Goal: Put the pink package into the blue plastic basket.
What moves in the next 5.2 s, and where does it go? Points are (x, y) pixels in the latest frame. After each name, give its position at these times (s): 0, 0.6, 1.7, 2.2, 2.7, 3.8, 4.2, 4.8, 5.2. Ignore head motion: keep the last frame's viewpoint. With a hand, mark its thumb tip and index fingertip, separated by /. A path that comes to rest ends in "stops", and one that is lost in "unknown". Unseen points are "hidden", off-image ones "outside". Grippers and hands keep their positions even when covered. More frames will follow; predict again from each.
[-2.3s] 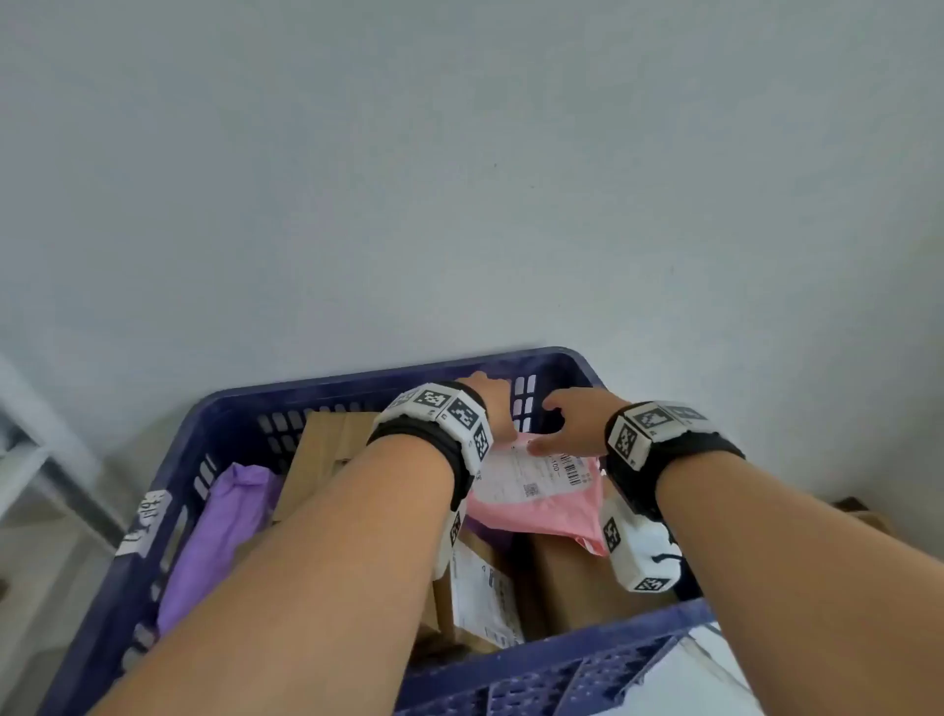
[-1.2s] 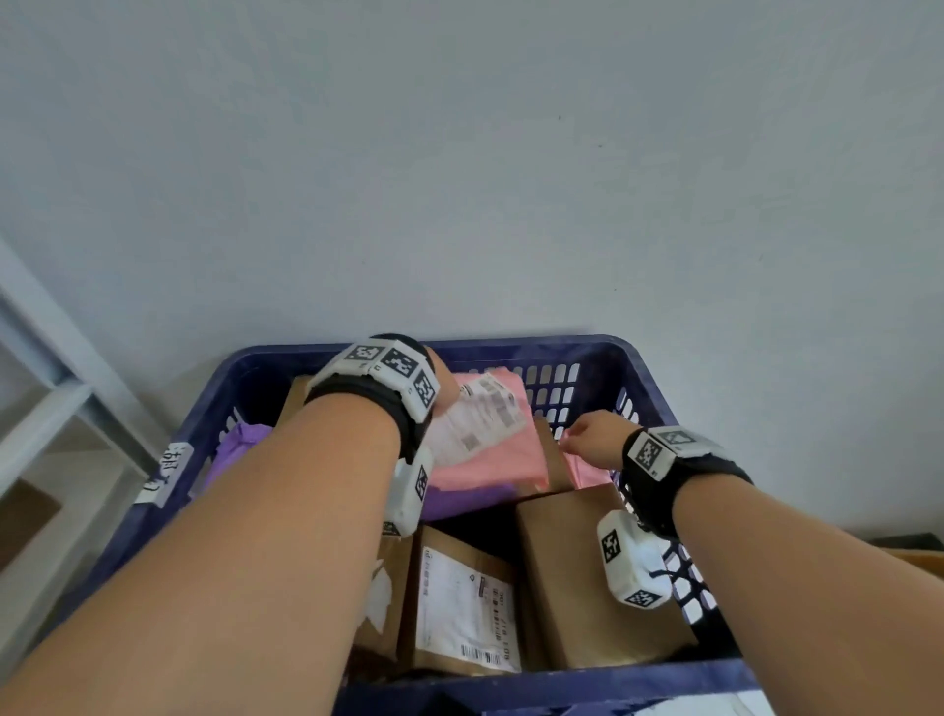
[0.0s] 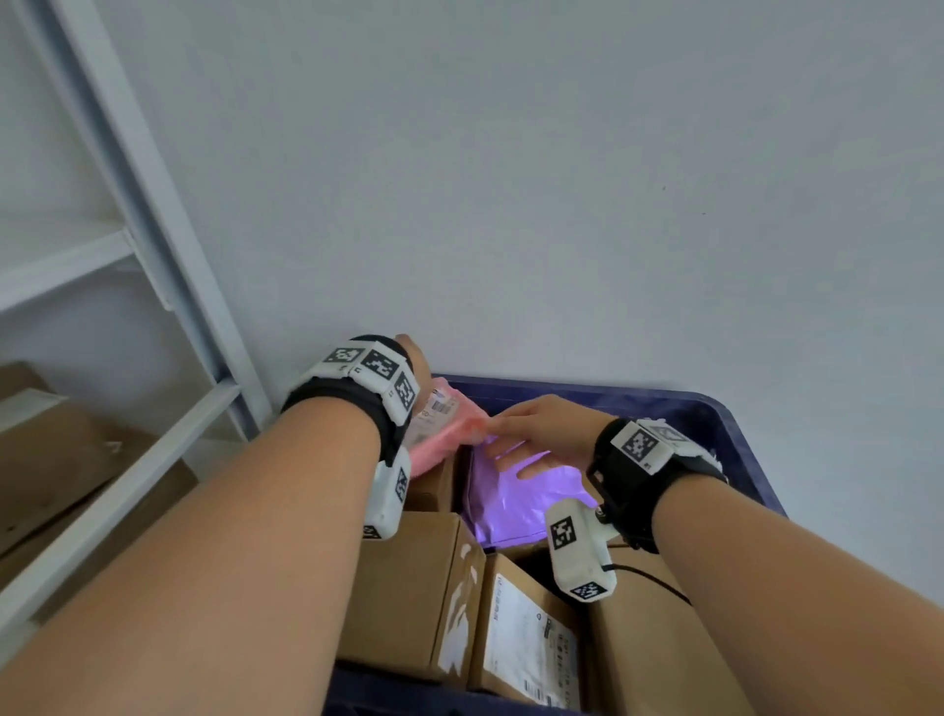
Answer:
large pink package with white label: (443, 425) (368, 452) stops
crumpled pink package: hidden (660, 519) (652, 506) (664, 501) (658, 525) (477, 412) (463, 414) (455, 410) (454, 408)
purple package: (519, 499) (519, 499) (519, 499) (519, 499) (519, 499) (576, 512) (567, 511) (553, 502) (556, 507)
small cardboard box with label: (629, 501) (631, 509) (605, 523) (628, 530) (626, 546) (607, 508) (596, 505) (614, 502) (610, 504)
left hand: (415, 411)/(395, 372) (620, 493)/(622, 485) (602, 500)/(618, 486) (641, 486)/(652, 485) (643, 480)/(646, 483) (551, 478)/(555, 474) (551, 493)/(579, 475) (553, 471)/(538, 470) (560, 467)/(548, 464)
right hand: (485, 424)/(482, 437) (673, 515)/(661, 494) (644, 547)/(654, 546) (660, 541)/(663, 525) (666, 549)/(671, 555) (633, 527)/(634, 529) (594, 553)/(593, 472) (599, 502)/(617, 436) (593, 528)/(632, 472)

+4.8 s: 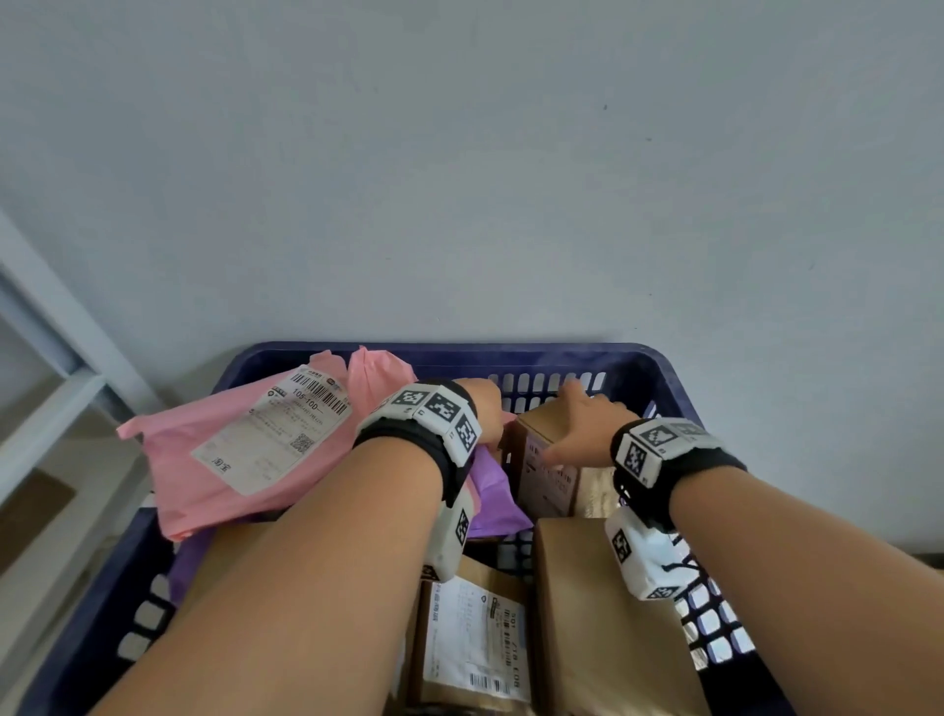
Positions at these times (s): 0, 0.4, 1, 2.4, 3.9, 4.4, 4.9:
crumpled pink package: (381, 384) (379, 382) (378, 383) (376, 399) (374, 400) (361, 395) (342, 393)
purple package: (493, 499) (496, 499) (496, 501) (493, 490) (496, 493) (486, 480) (496, 481)
small cardboard box with label: (558, 465) (554, 467) (569, 437) (555, 468) (578, 517) stops
brown cardboard box with label: (612, 620) (612, 620) (612, 620) (612, 620) (623, 602) (571, 439) (546, 372)
left hand: (494, 440)/(478, 441) (500, 435)/(489, 431) (499, 447)/(492, 433) (493, 485)/(504, 431) (499, 447)/(509, 439) (482, 404)/(495, 419) (511, 346)/(514, 377)
right hand: (543, 467)/(558, 394) (537, 494)/(574, 429) (567, 385)/(607, 357) (577, 471)/(559, 417) (554, 507)/(581, 473) (567, 395)/(582, 334) (582, 361)/(602, 274)

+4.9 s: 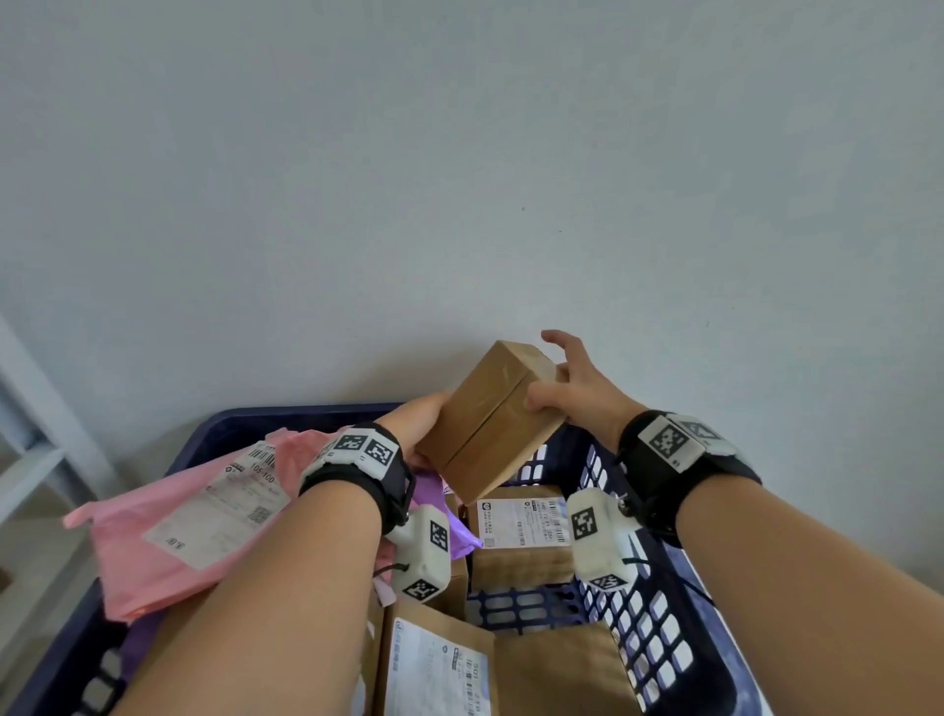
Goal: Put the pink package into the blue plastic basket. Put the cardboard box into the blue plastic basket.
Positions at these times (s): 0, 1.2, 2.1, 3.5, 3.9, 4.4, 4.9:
crumpled pink package: (302, 455) (302, 455) (332, 449) (326, 448) (325, 450) (337, 432) (350, 432)
purple package: (443, 517) (443, 517) (462, 539) (451, 523) (453, 526) (451, 529) (438, 540)
brown cardboard box with label: (491, 421) (515, 452) (516, 490) (535, 503) stops
taped cardboard box with large label: (438, 667) (438, 667) (438, 667) (438, 667) (437, 686) (431, 675) (444, 635)
left hand: (462, 400)/(467, 429) (479, 428)/(467, 445) (442, 511)/(451, 477) (442, 504)/(455, 462) (443, 504)/(456, 459) (441, 496)/(458, 499) (449, 546)/(455, 537)
right hand: (519, 408)/(534, 335) (520, 482)/(515, 387) (536, 484)/(519, 439) (548, 697)/(537, 629) (457, 702)/(436, 636) (460, 676)/(432, 656) (466, 574)/(461, 582)

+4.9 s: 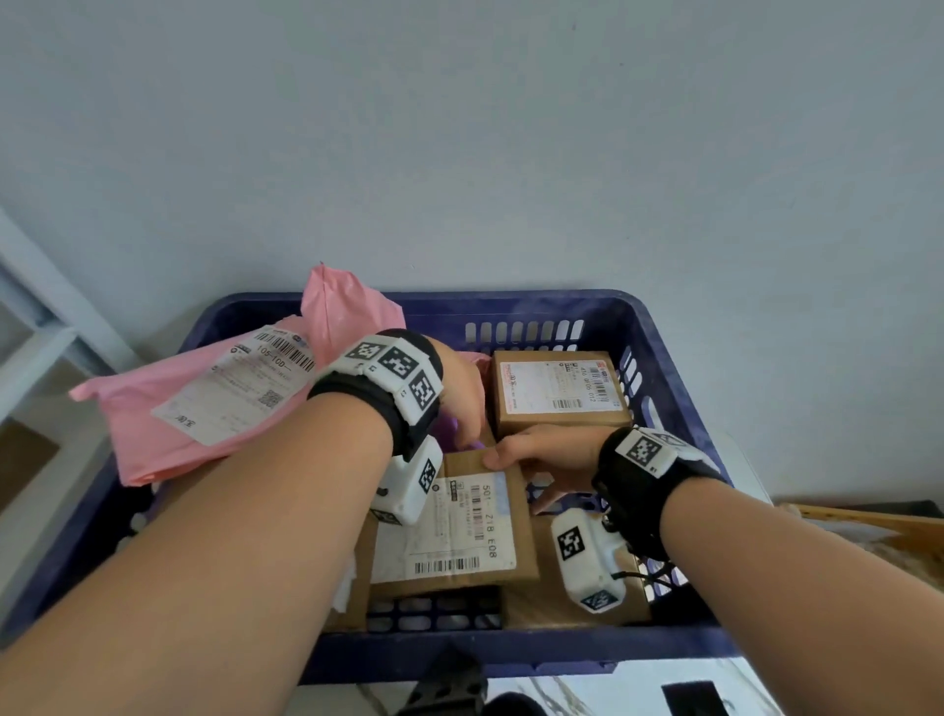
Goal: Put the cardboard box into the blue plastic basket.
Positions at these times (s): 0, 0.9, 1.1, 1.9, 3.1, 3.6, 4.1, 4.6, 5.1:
crumpled pink package: (348, 310) (277, 295) stops
purple package: (450, 433) (402, 443) (384, 447) stops
taped cardboard box with large label: (454, 524) (495, 414) (500, 397) (487, 358) (488, 372) stops
flat cardboard box with red-marked label: (561, 590) (561, 590) (561, 590) (561, 590) (540, 581) (537, 557) (542, 588) (532, 579) (530, 538)
left hand: (465, 440)/(472, 432) (502, 365)/(485, 340) (519, 402)/(508, 323) (479, 366)/(491, 313) (485, 383)/(492, 320) stops
right hand: (481, 468)/(476, 474) (520, 319)/(525, 341) (531, 307)/(525, 332) (532, 534)/(532, 506) (545, 564)/(517, 502) (517, 595)/(509, 475) (544, 621)/(525, 553) (547, 606)/(508, 526) (557, 595)/(485, 468)

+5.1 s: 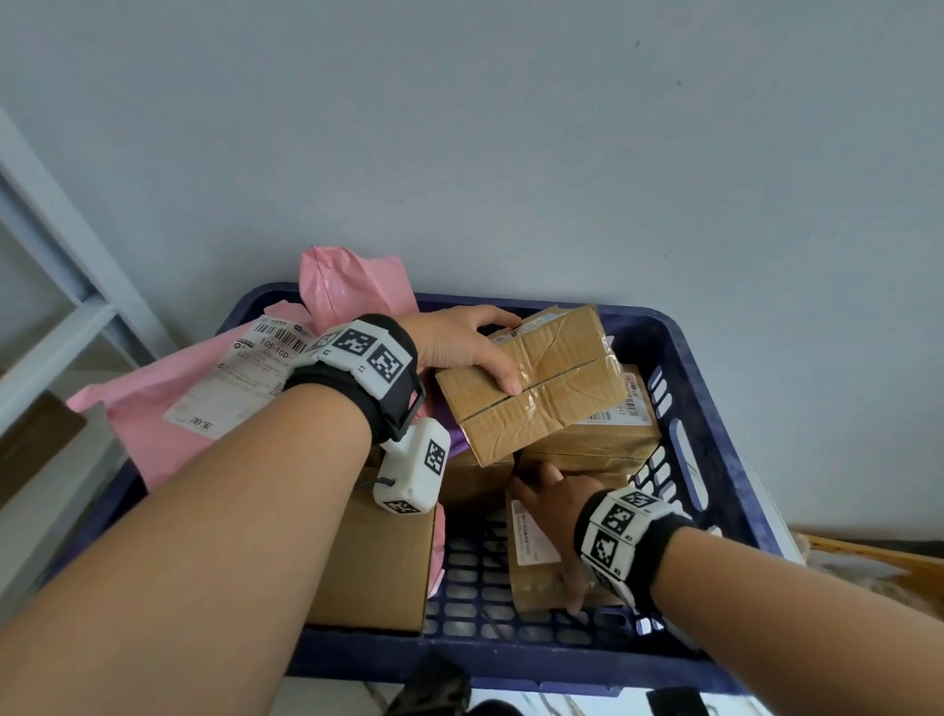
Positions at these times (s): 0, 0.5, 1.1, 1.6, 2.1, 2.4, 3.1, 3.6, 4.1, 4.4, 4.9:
crumpled pink package: (354, 288) (354, 288) (354, 288) (354, 288) (354, 288) (354, 288) (344, 297) (356, 294) (261, 282) (213, 294) (284, 351)
small pink package with yellow-marked label: hidden hidden hidden hidden hidden hidden hidden hidden (486, 369) (486, 369) (442, 368)
purple package: (453, 434) (453, 434) (453, 434) (453, 434) (453, 434) (453, 434) (480, 439) (480, 439) (438, 356) (368, 314) (282, 252)
taped cardboard box with large label: (533, 382) (535, 386) (533, 395) (533, 405) (525, 417) (584, 470) (586, 519) (585, 510) (563, 509) stops
flat cardboard box with red-marked label: (558, 549) (567, 537) (593, 608) (593, 608) (593, 608) (593, 608) (593, 608) (593, 608) (593, 608) (593, 608) hidden
left hand: (519, 396)/(528, 331) (520, 397)/(525, 332) (535, 395)/(513, 337) (502, 438)/(498, 348) (475, 436)/(493, 333) (437, 397)/(480, 327) (458, 402)/(485, 372) (461, 402)/(469, 384) (437, 340)/(401, 326) (375, 300)/(371, 307) (333, 262)/(350, 239)
right hand: (574, 608)/(505, 475) (557, 554)/(553, 486) (536, 358)/(530, 319) (538, 421)/(534, 337) (521, 437)/(510, 329) (584, 489)/(545, 371) (620, 530)/(556, 425) (581, 540)/(560, 458) (505, 438)/(511, 416) (481, 450)/(474, 393) (481, 381)/(481, 359)

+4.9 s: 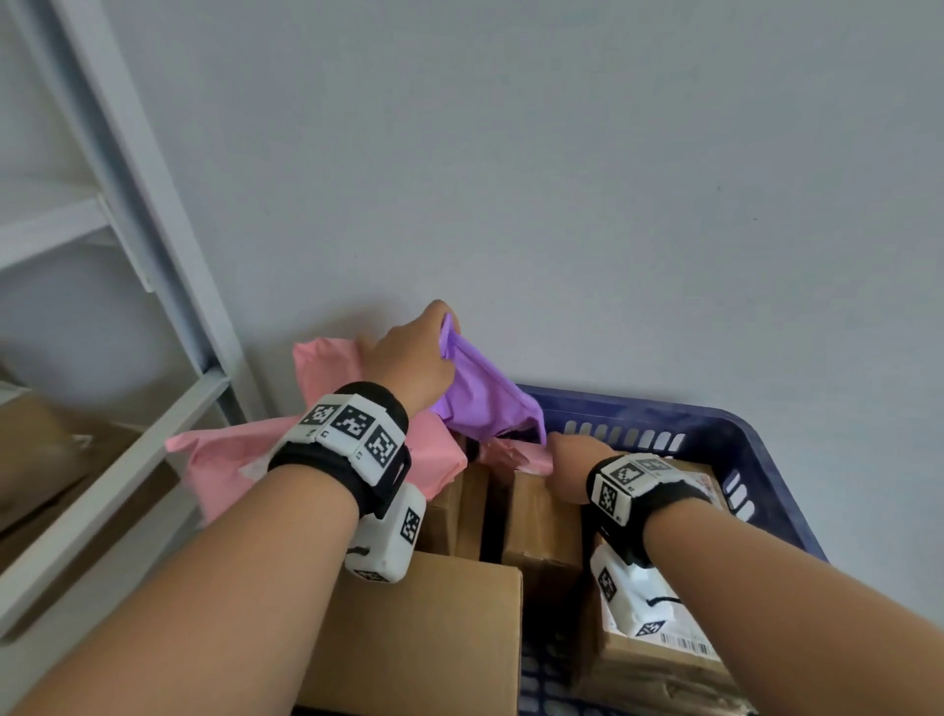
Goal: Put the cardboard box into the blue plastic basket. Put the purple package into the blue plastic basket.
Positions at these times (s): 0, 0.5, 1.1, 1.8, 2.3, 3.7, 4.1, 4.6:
crumpled pink package: (420, 450) (419, 453) (415, 451) (408, 467) (408, 478) stops
small pink package with yellow-marked label: (518, 456) (505, 456) (542, 396) (442, 357) (443, 375) stops
purple package: (484, 394) (436, 359) (432, 319) (339, 284) (358, 326) (366, 329) (381, 330) (381, 341)
narrow taped cardboard box: (543, 531) (543, 531) (543, 531) (543, 531) (543, 531) (535, 484) (604, 461) (578, 468)
left hand: (432, 355)/(448, 335) (426, 353)/(418, 342) (395, 348)/(376, 358) (367, 311)/(384, 331) (401, 349)/(379, 368) (407, 350)/(377, 372) (409, 351)/(378, 373) (404, 353)/(383, 377)
right hand: (553, 470)/(550, 447) (556, 456)/(544, 447) (585, 318)/(586, 331) (517, 294)/(528, 299) (512, 430)/(519, 425) (548, 447)/(523, 404) (655, 420)/(604, 398) (518, 470)/(593, 436)

